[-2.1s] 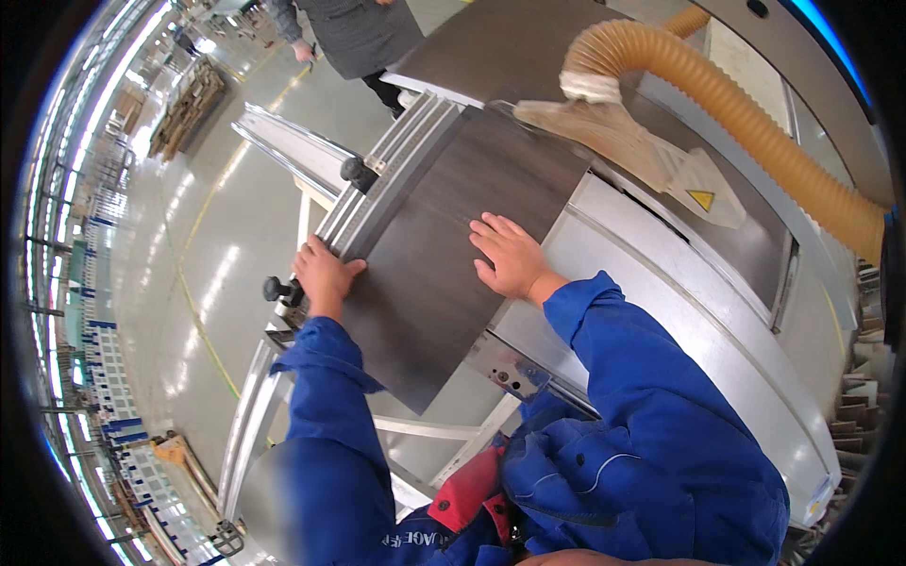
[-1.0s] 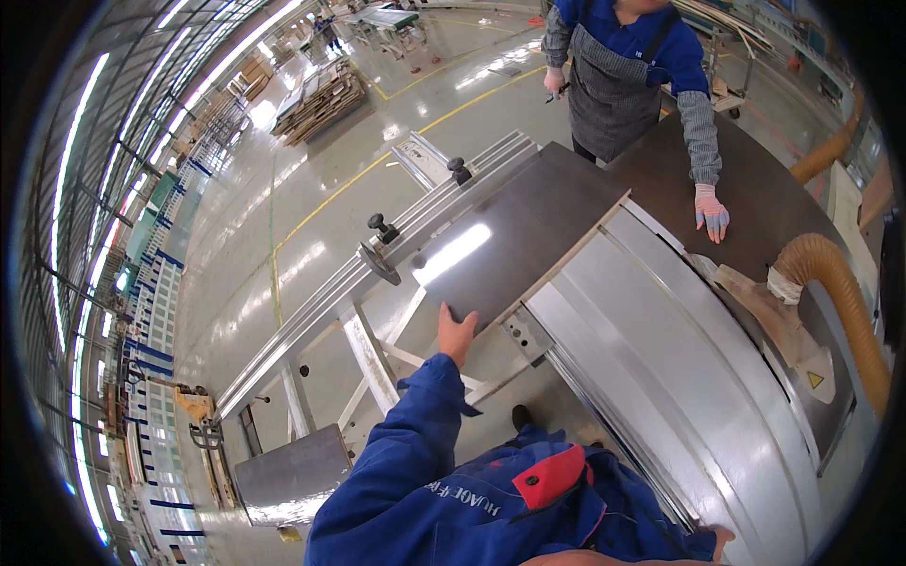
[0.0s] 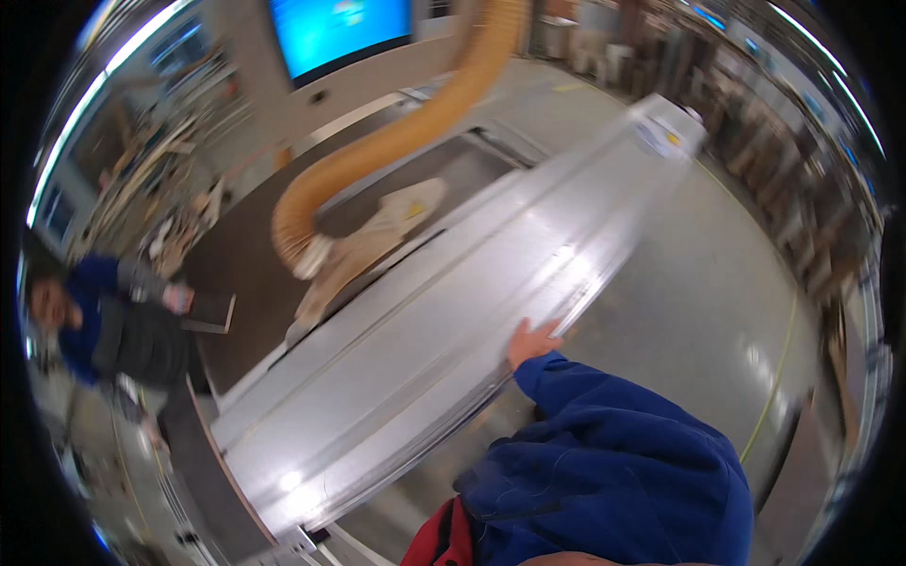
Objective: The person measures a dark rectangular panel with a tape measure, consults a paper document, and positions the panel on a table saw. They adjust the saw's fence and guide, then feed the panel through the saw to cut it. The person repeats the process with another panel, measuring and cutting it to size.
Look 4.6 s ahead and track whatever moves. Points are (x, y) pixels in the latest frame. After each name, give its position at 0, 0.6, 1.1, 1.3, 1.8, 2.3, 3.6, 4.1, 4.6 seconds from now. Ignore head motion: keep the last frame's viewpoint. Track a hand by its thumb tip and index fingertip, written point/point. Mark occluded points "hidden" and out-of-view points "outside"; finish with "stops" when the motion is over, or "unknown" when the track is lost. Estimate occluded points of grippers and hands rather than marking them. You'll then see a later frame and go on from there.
torn white paper slip: (692, 113) (692, 113) (692, 113) (692, 113) (692, 113) (692, 113) (696, 110) (724, 146) (729, 149)
silver sliding saw table with fence: (453, 318) (625, 181) stops
left hand: (221, 547)/(203, 543) (567, 390)/(548, 376) (648, 274)/(636, 263) (684, 231)/(674, 226) (713, 184)/(706, 180) (705, 158)/(696, 154) (715, 145)/(705, 143) (726, 149)/(723, 151) (730, 155)/(724, 157)
right hand: (518, 340)/(541, 319) (613, 369)/(608, 364) (700, 335)/(695, 340) (710, 382)/(710, 384) (719, 312)/(718, 316) (715, 147)/(715, 151) (698, 112)/(696, 112) (721, 144)/(718, 143) (726, 144)/(725, 140)

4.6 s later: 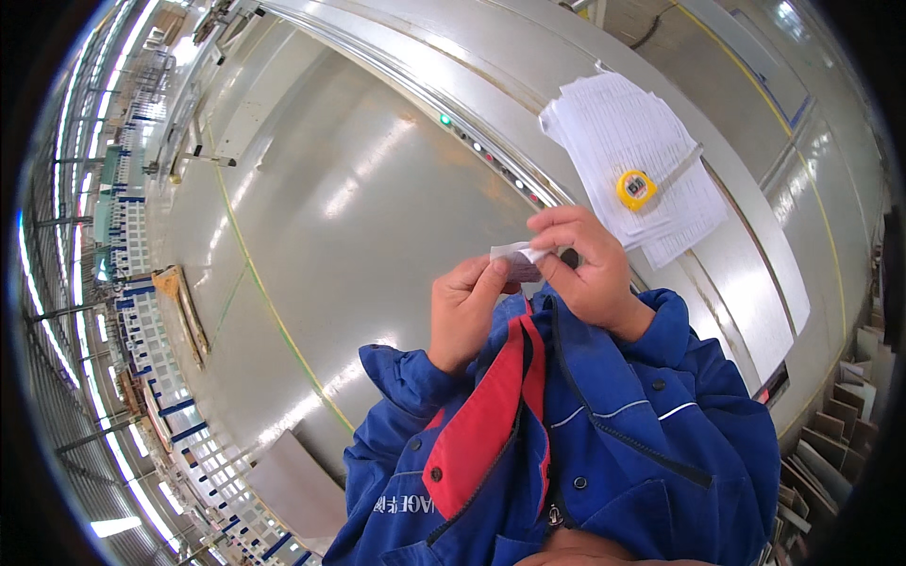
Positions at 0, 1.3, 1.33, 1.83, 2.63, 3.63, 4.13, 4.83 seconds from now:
torn white paper slip: (518, 262) (618, 116) (624, 116) (643, 100) (646, 98) (651, 106) (658, 110) (655, 113)
yellow tape measure: (636, 188) (636, 188) (636, 188) (632, 190) (642, 220) (664, 212) stops
left hand: (498, 263)/(514, 255) (548, 81)/(550, 85) (555, 82)/(558, 86) (585, 72)/(583, 73) (586, 70)/(583, 70) (592, 75)/(591, 75) stops
right hand: (542, 260)/(541, 238) (668, 182)/(677, 171) (677, 183)/(684, 174) (627, 188)/(650, 168) (635, 219)/(655, 192) (659, 188)/(686, 178) (712, 156)/(707, 162) (707, 162)/(703, 168)

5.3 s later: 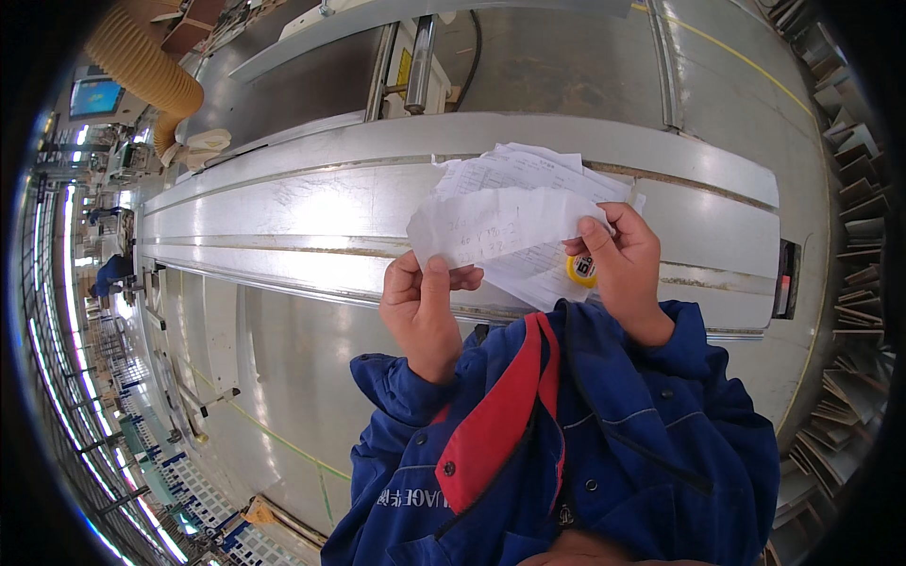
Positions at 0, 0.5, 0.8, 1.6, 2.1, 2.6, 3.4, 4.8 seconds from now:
torn white paper slip: (507, 224) (510, 220) (509, 219) (520, 191) (531, 190) (532, 192) (529, 208) (512, 225)
right hand: (585, 222)/(580, 215) (588, 222)/(582, 214) (589, 224)/(591, 213) (601, 193)/(601, 184) (607, 197)/(608, 188) (607, 197)/(607, 191) (602, 218)/(603, 208) (576, 272)/(577, 226)

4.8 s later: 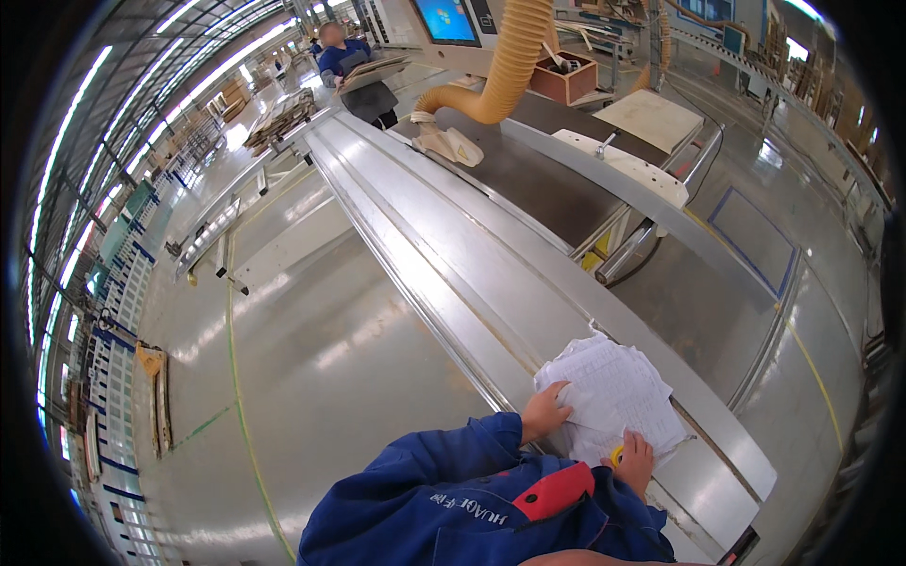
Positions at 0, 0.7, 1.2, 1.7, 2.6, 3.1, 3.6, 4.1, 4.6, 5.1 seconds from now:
dark rectangular panel: (372, 68) (372, 68) (372, 68) (372, 68) (372, 68) (372, 68) (372, 68) (372, 68) (372, 68) (328, 144)
torn white paper slip: (595, 400) (591, 401) (569, 411) (460, 422) (258, 294) (262, 258) (277, 222) (291, 186) (304, 188) (313, 184)
yellow tape measure: (619, 456) (586, 441) (589, 445) (464, 410) (341, 322) (338, 260) (333, 194) (324, 184) stops
left hand: (570, 407)/(567, 381) (574, 416)/(575, 387) (552, 411)/(548, 383) (455, 399)/(469, 407) (245, 301)/(252, 303) (252, 257)/(257, 261) (275, 221)/(277, 225) (286, 189)/(286, 192) (305, 183)/(306, 189) (305, 180)/(308, 187)
right hand: (601, 462)/(628, 433) (578, 445)/(584, 423) (580, 450)/(588, 428) (447, 427)/(452, 398) (326, 322)/(329, 318) (327, 247)/(328, 256) (329, 183)/(330, 191) (322, 172)/(326, 179) stops

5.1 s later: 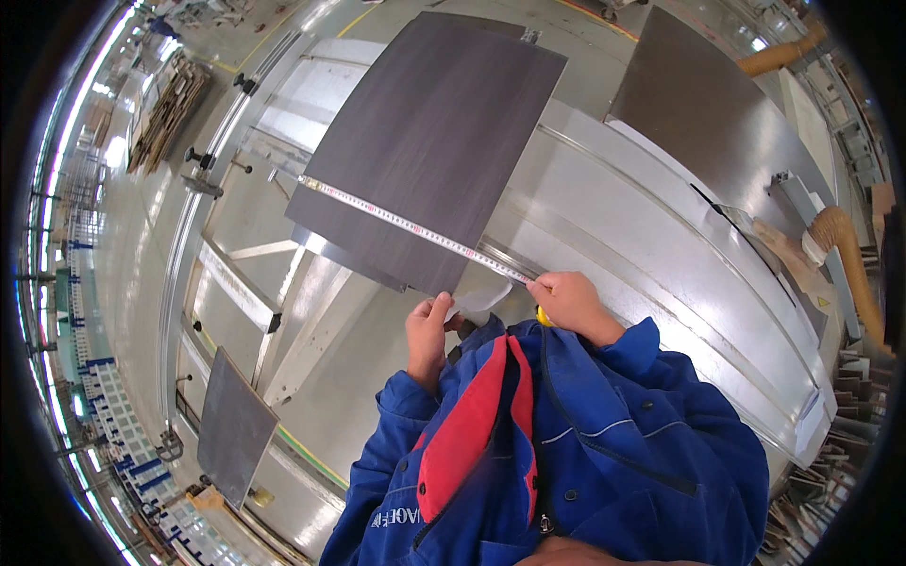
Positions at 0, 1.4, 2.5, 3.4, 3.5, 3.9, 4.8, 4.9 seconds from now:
dark rectangular panel: (429, 156) (424, 209) (422, 202) (424, 221) stops
torn white paper slip: (478, 297) (456, 356) (418, 363) (450, 359) stops
yellow tape measure: (545, 314) (561, 318) (574, 317) (584, 324) (583, 328) (570, 330) (561, 319) (564, 321)
left hand: (443, 293)/(451, 301) (427, 370)/(431, 378) (421, 354)/(433, 357) (420, 359)/(434, 364) (419, 362)/(433, 366) (416, 365)/(429, 368) stops
right hand: (530, 284)/(542, 297) (549, 285)/(556, 294) (564, 287)/(571, 296) (576, 293)/(584, 302) (572, 296)/(581, 306) (558, 297)/(564, 303) (548, 287)/(553, 295) (551, 287)/(557, 296)

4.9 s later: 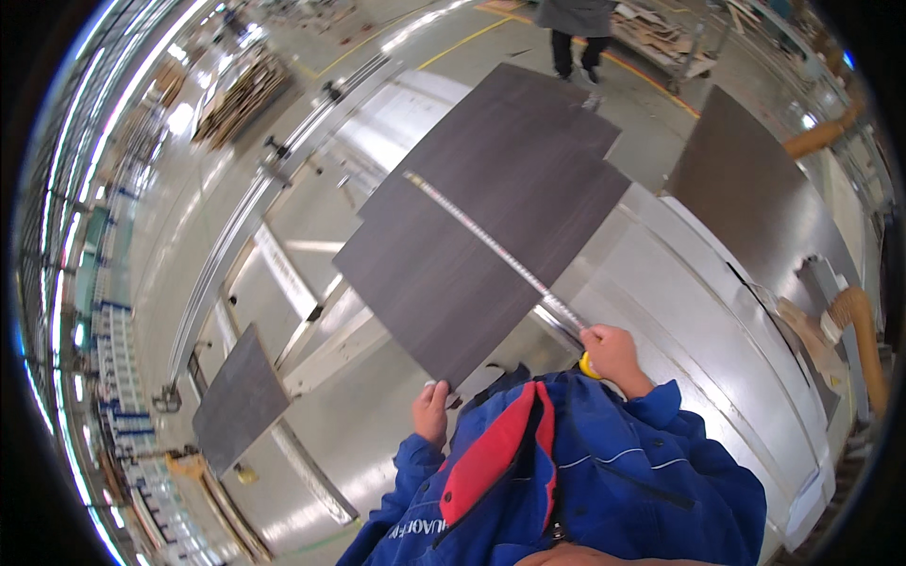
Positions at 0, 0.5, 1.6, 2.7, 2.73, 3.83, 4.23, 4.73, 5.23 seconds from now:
torn white paper slip: (474, 382) (474, 382) (489, 356) outside outside (802, 526) (799, 507) (802, 505) (809, 519)
yellow tape measure: (589, 365) (591, 368) (581, 450) outside outside outside (799, 533) (809, 512) (810, 517)
left hand: (441, 384)/(449, 391) (443, 382)/(453, 391) (421, 376)/(449, 388) outside outside (806, 522)/(800, 524) (797, 503)/(797, 502) (797, 504)/(799, 498) (791, 544)/(795, 538)
right hand: (582, 332)/(586, 342) (586, 335)/(589, 339) (585, 420)/(582, 425) outside outside outside/(774, 564) (803, 521)/(800, 520) (805, 508)/(809, 503) (786, 554)/(788, 552)

